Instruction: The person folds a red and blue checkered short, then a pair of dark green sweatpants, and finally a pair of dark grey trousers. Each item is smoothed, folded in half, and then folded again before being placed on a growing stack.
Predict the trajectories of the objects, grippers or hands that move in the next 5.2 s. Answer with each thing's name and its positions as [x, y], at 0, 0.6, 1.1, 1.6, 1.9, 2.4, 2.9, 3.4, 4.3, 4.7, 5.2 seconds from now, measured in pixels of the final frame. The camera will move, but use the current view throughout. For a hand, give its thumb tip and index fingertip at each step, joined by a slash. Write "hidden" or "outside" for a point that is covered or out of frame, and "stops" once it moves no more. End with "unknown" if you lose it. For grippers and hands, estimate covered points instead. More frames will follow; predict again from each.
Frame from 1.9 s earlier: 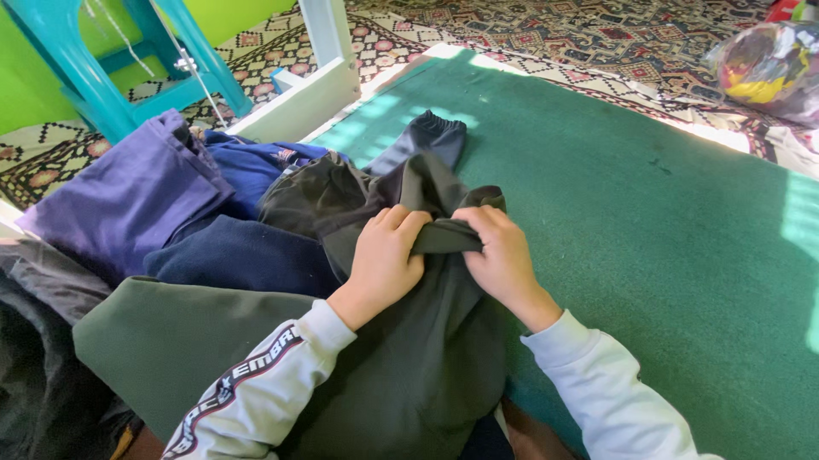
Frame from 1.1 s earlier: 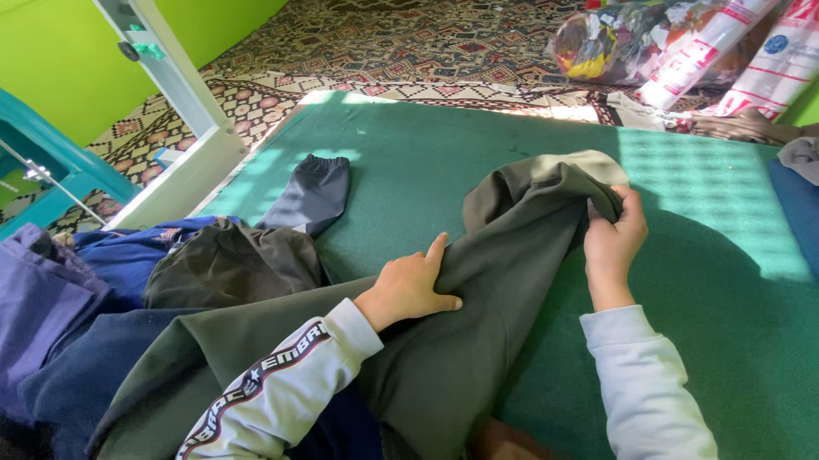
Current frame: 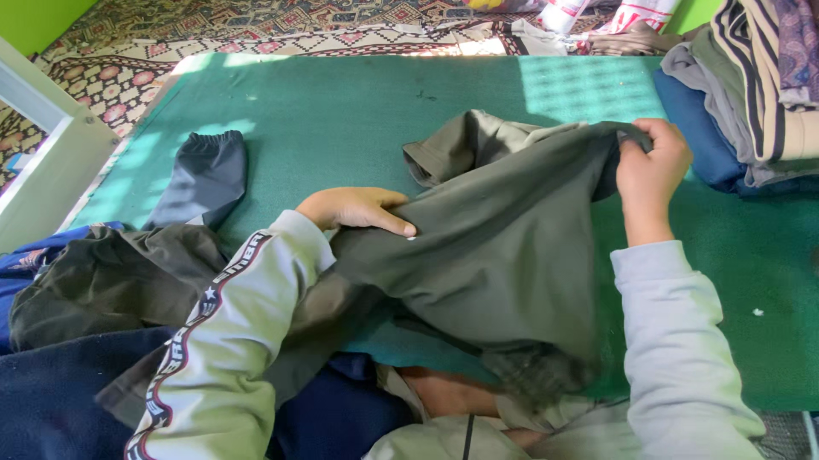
dark green Jordan sweatpants: [493, 243] [500, 229] [560, 208] [551, 222] [547, 212] [536, 226] [516, 198] [420, 180] [450, 198] [471, 178] [443, 153]
left hand: [412, 230]/[413, 212] [527, 135]/[540, 101] [460, 219]/[446, 152] [572, 138]/[564, 106] [523, 155]/[487, 124] [511, 203]/[455, 167] [482, 195]/[482, 173] [473, 211]/[450, 183] [544, 125]/[537, 109] [544, 57]/[533, 54] [574, 144]/[576, 126]
right hand: [626, 139]/[630, 129] [523, 158]/[560, 102] [708, 150]/[701, 134] [559, 177]/[577, 143] [563, 174]/[574, 149] [532, 208]/[534, 182] [548, 165]/[594, 157] [497, 175]/[502, 118] [616, 126]/[623, 106] [571, 182]/[621, 133] [614, 147]/[627, 136]

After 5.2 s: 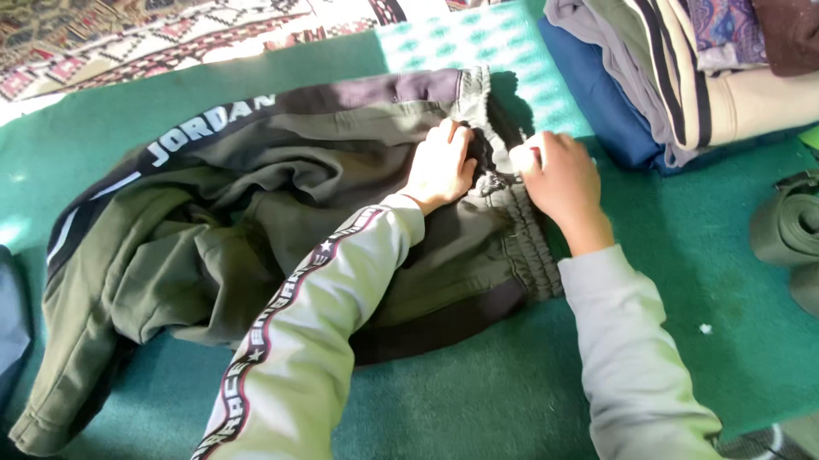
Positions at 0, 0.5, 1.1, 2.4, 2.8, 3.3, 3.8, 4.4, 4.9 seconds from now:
dark green Jordan sweatpants: [307, 204] [298, 209] [305, 198] [288, 264] [296, 237] [296, 226] [282, 241] [269, 249] [192, 294]
left hand: [472, 159]/[470, 136] [451, 89]/[431, 56] [439, 66]/[429, 40] [142, 354]/[139, 339] [154, 300]/[108, 289] [100, 241]/[83, 244] outside outside outside
right hand: [520, 158]/[533, 142] [480, 203]/[492, 163] [543, 224]/[525, 208] [401, 313]/[405, 275] [214, 347]/[172, 308] [281, 341]/[248, 330] [253, 369]/[240, 322] [174, 328]/[153, 291] [173, 193]/[181, 196]

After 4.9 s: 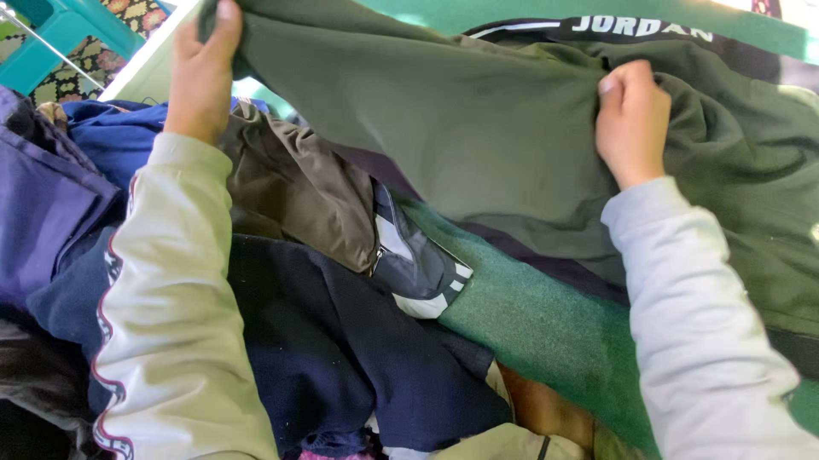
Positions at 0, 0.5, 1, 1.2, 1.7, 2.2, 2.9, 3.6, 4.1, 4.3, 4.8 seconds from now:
dark green Jordan sweatpants: [589, 166] [646, 152] [595, 176] [592, 170] [569, 172] [623, 179] [607, 193] [606, 188] [610, 183] [608, 180] [603, 190]
left hand: [234, 13]/[247, 20] [288, 85]/[282, 74] [240, 137]/[227, 127] [247, 105]/[220, 86] [255, 98]/[243, 82] [421, 201]/[416, 166] [553, 252]/[558, 203] [648, 311]/[658, 265] [716, 288]/[718, 248] [699, 295]/[699, 256] [694, 304]/[694, 267]
right hand: [609, 81]/[611, 88] [567, 176]/[586, 147] [506, 289]/[505, 239] [520, 223]/[524, 210] [512, 105]/[523, 94] [514, 213]/[522, 168] [778, 240]/[785, 229] outside [813, 292]/outside outside outside

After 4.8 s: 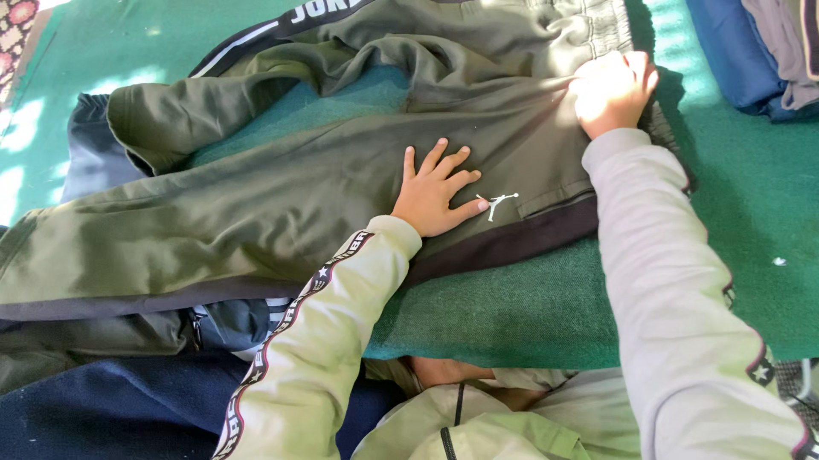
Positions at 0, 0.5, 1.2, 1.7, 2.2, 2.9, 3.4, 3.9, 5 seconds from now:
dark green Jordan sweatpants: [384, 147] [381, 144] [385, 136] [391, 133] [414, 116] [334, 149] [376, 142] [373, 150] [353, 154]
left hand: [484, 209]/[476, 177] [480, 210]/[472, 181] [479, 211]/[470, 169] [430, 215]/[423, 166] [333, 236]/[316, 186] [9, 271]/outside outside [124, 183]/[81, 155] [317, 55]/outside
right hand: [583, 84]/[579, 83] [514, 71]/[526, 51] [514, 142]/[524, 94] [554, 148]/[580, 117] [398, 199]/[419, 146] [214, 242]/[193, 211] [184, 235]/[166, 203] [374, 95]/[377, 73] [557, 30]/outside

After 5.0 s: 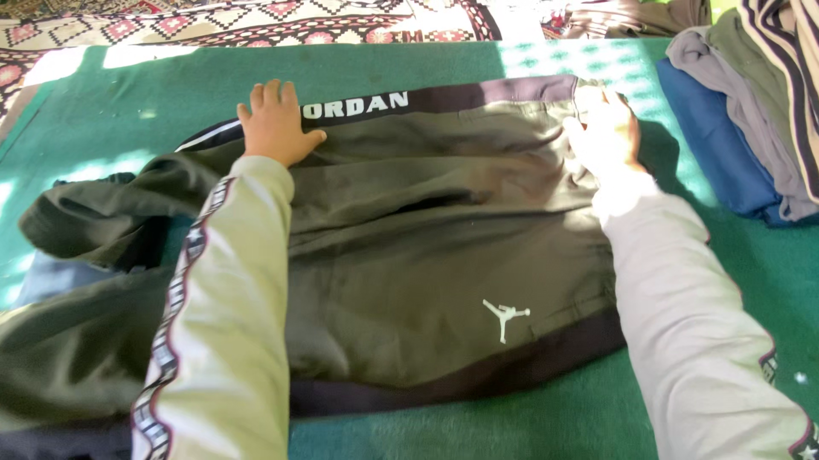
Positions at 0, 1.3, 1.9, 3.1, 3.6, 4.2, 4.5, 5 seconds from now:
dark green Jordan sweatpants: [358, 236] [394, 300] [363, 301] [349, 285] [365, 281] [370, 296] [366, 293] [393, 286]
left hand: [326, 139]/[286, 85] [294, 351]/[314, 323] [290, 384]/[284, 346] outside outside [43, 329]/outside [341, 206]/[337, 186] [421, 185]/[393, 186]
right hand: [563, 128]/[576, 99] [696, 284]/[687, 271] [661, 318]/[664, 282] [235, 405]/[209, 361] [257, 389]/[234, 348] [380, 212]/[384, 178] [494, 191]/[502, 189] [524, 274]/[525, 270]

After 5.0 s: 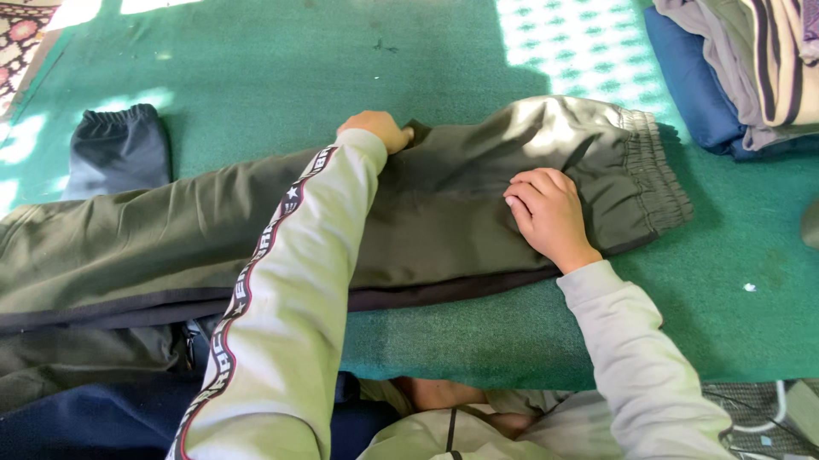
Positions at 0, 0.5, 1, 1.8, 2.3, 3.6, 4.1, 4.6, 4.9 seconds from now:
dark green Jordan sweatpants: [390, 217] [396, 216] [393, 215] [382, 211] [375, 216] [367, 218] [339, 237] [347, 259] [420, 233]
left hand: [418, 127]/[393, 132] [403, 72]/[404, 78] [419, 98]/[419, 75] [375, 140]/[373, 114] [405, 225]/[400, 184] [302, 327]/[263, 318] [75, 297]/[91, 320] [104, 276]/[72, 260] [297, 293]/[296, 268]
right hand: [508, 198]/[508, 195] [511, 200]/[511, 197] [521, 146]/[530, 146] [535, 159]/[544, 122] [537, 177]/[559, 145] [349, 270]/[354, 217] [171, 311]/[166, 284] [135, 298]/[139, 231] [318, 214]/[327, 169]

